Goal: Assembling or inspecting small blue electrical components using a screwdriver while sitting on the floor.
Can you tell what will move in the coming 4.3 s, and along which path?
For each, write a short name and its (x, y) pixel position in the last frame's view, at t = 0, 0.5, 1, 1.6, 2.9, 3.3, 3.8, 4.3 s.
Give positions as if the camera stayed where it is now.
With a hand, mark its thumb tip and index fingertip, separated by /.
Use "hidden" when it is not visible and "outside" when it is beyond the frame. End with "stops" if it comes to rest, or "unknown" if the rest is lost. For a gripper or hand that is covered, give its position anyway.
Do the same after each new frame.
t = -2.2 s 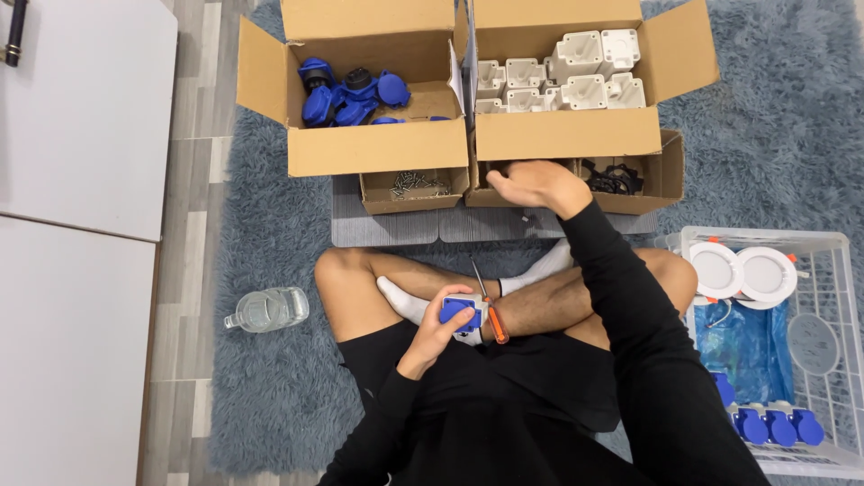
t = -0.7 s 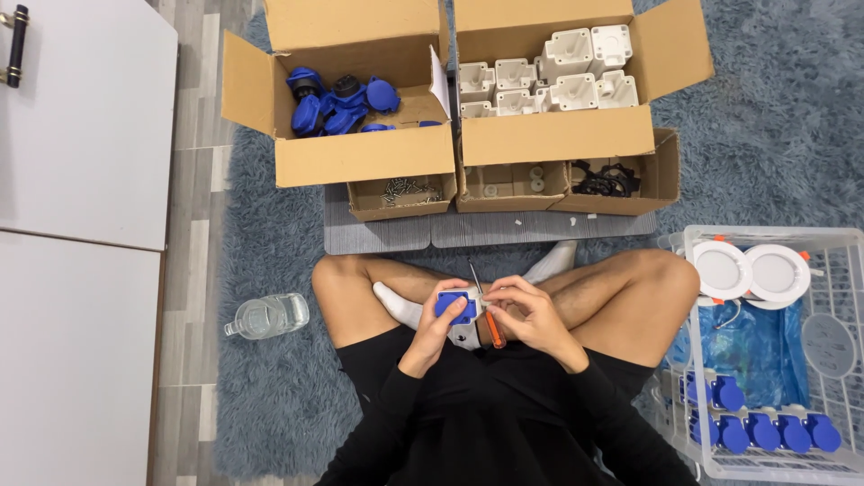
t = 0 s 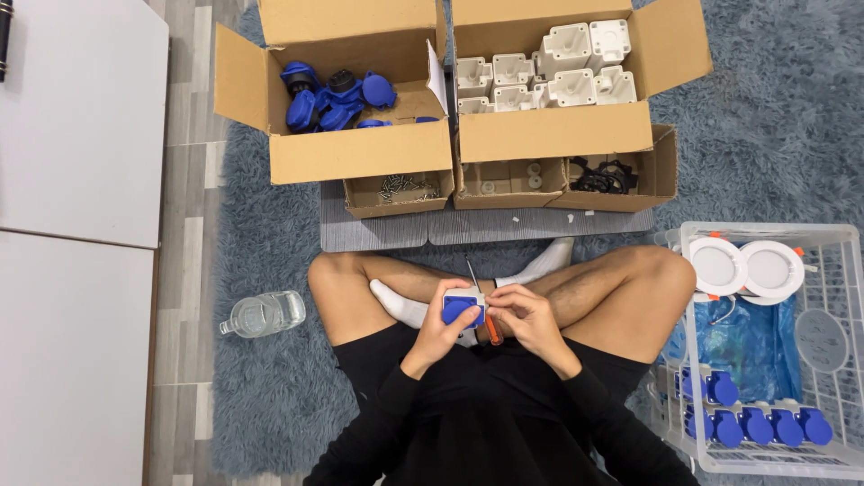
white socket box with blue lid: (462, 309) (486, 317) (462, 279) (470, 236) (479, 226) stops
orange-handled screwdriver: (487, 315) (486, 320) (485, 325) (504, 298) (498, 175) (522, 186) (527, 182) (534, 181)
left hand: (480, 311)/(470, 286) (508, 330)/(488, 293) (493, 311)/(467, 254) (491, 260)/(464, 217) (421, 213)/(397, 191) (415, 193)/(416, 176) (407, 180)/(411, 175) (407, 180)/(400, 175)
right hand: (487, 311)/(486, 304) (502, 289)/(488, 307) (499, 329)/(478, 315) (501, 305)/(498, 288) (518, 170)/(551, 142) (554, 177)/(595, 152) (562, 174)/(601, 151) (573, 174)/(612, 150)

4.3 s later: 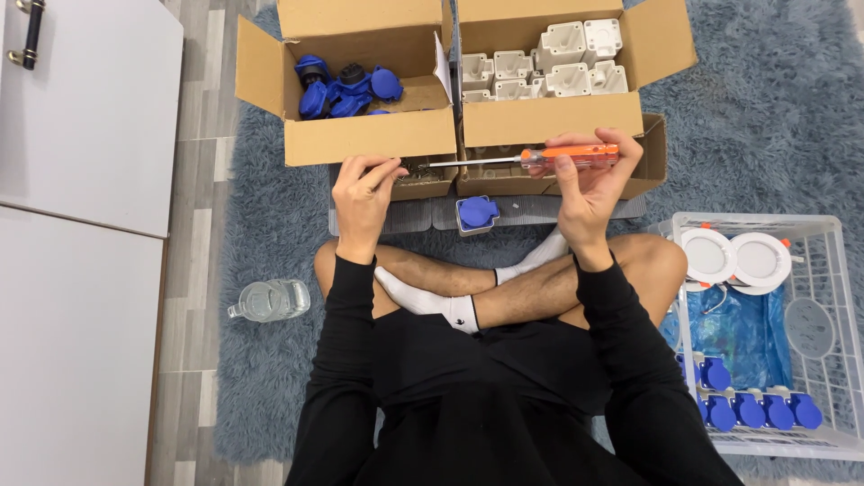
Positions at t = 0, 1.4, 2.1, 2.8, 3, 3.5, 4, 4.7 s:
orange-handled screwdriver: (527, 158) (561, 160) (529, 133) (512, 140) (508, 143) stops
small metal screw: hidden (443, 202) (488, 181) (484, 195) (482, 193) hidden hidden hidden
left hand: (407, 166)/(400, 161) (441, 210)/(432, 206) (486, 224)/(477, 206) (485, 233)/(478, 213) stops
right hand: (563, 154)/(599, 129) (585, 155)/(642, 106) (532, 135)/(563, 76) (489, 143)/(509, 84) (524, 157)/(505, 83) (492, 127)/(502, 87) (489, 149)/(493, 95) (489, 153)/(488, 97)

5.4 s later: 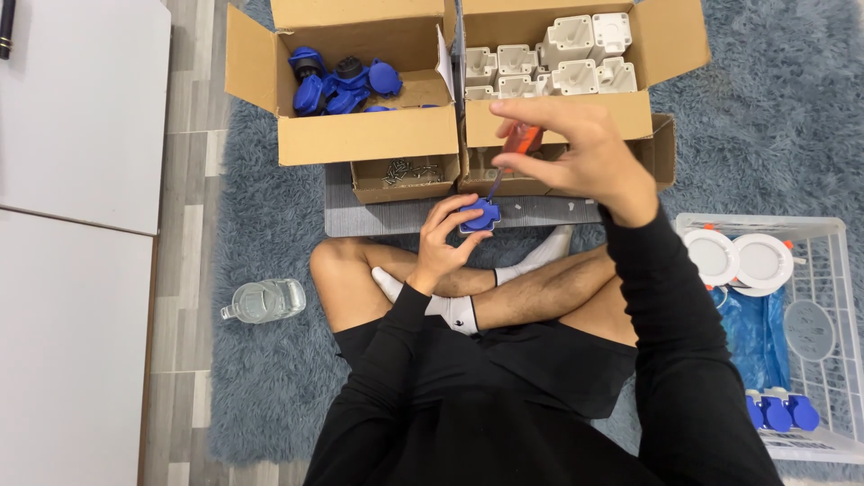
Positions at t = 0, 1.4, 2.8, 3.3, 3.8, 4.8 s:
orange-handled screwdriver: (514, 150) (512, 155) (512, 158) (512, 156) (516, 158) (474, 143)
right hand: (498, 156)/(493, 106) (517, 165)/(487, 101) (478, 160)/(497, 105) (494, 161)/(491, 114) (527, 170)/(500, 110) (489, 138)/(506, 101)

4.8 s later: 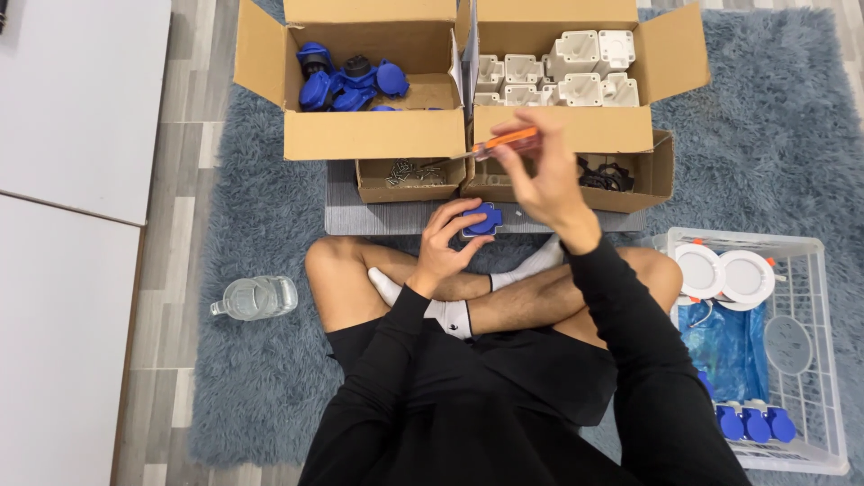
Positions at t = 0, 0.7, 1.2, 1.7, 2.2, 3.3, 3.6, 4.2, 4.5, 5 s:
orange-handled screwdriver: (483, 149) (510, 163) (543, 170) (550, 177) (573, 184) (616, 215) (629, 223) (624, 202) (606, 183) (562, 191)
small metal screw: hidden (429, 172) (434, 173) (440, 176) (428, 166) (506, 212) (521, 232) (534, 230) (526, 210) (514, 215)
left hand: (494, 236)/(485, 217) (495, 230)/(491, 214) (429, 193)/(407, 168) (436, 179)/(440, 168) (429, 166)/(430, 162) (504, 217)/(505, 209) (522, 240)/(521, 232) (512, 246)/(501, 208) (508, 232)/(495, 196) (505, 233)/(494, 204)
right hand: (498, 145)/(517, 109) (535, 163)/(559, 133) (589, 169)/(612, 148) (598, 177)/(621, 158) (624, 189)/(647, 169) (656, 221)/(688, 195) (668, 225)/(717, 188) (657, 202)/(720, 156) (628, 181)/(685, 137) (574, 198)/(606, 143)

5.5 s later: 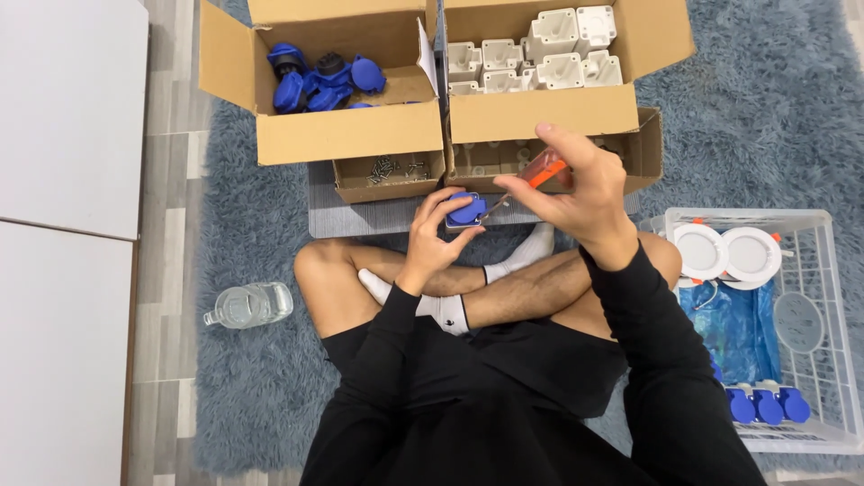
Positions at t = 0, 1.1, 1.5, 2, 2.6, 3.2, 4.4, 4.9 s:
orange-handled screwdriver: (527, 182) (513, 188) (516, 180) (510, 185) (507, 185) (516, 185) (506, 191) (502, 193)
right hand: (496, 173)/(537, 121) (526, 191)/(512, 132) (485, 169)/(510, 122) (506, 191)/(497, 143) (514, 195)/(492, 129) (474, 177)/(500, 135) (508, 201)/(488, 153) (512, 203)/(487, 152)

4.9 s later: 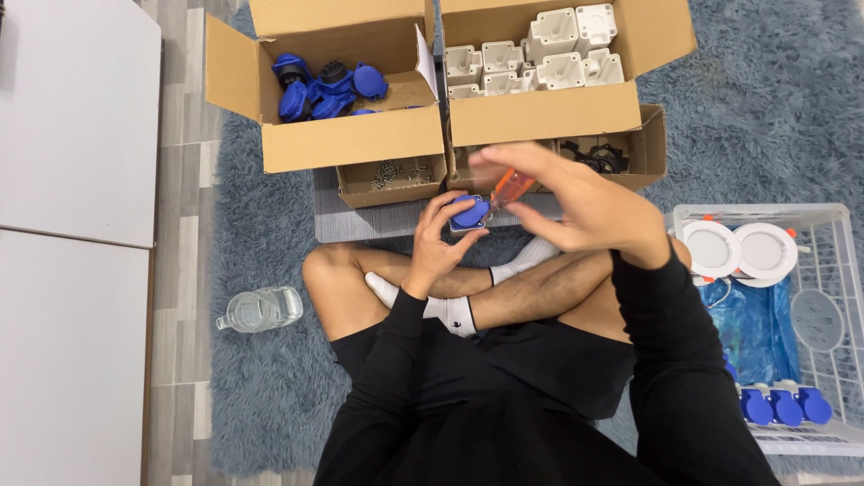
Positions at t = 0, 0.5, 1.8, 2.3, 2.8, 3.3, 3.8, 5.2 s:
orange-handled screwdriver: (504, 193) (504, 187) (460, 165) (499, 162) (556, 199) (539, 225) (539, 234) (542, 238)
small metal screw: hidden hidden hidden hidden (440, 186) (436, 227) (434, 238) (444, 247)
left hand: (487, 232)/(474, 203) (488, 232)/(474, 204) (487, 231)/(483, 201) (484, 235)/(468, 204) (441, 212)/(413, 181) (432, 230)/(429, 220) (422, 238)/(421, 230) (438, 250)/(436, 243)
right hand: (514, 203)/(487, 153) (490, 203)/(484, 150) (461, 172)/(474, 148) (507, 166)/(534, 141) (598, 207)/(638, 192) (580, 223)/(614, 208) (582, 233)/(611, 217) (575, 235)/(614, 214)

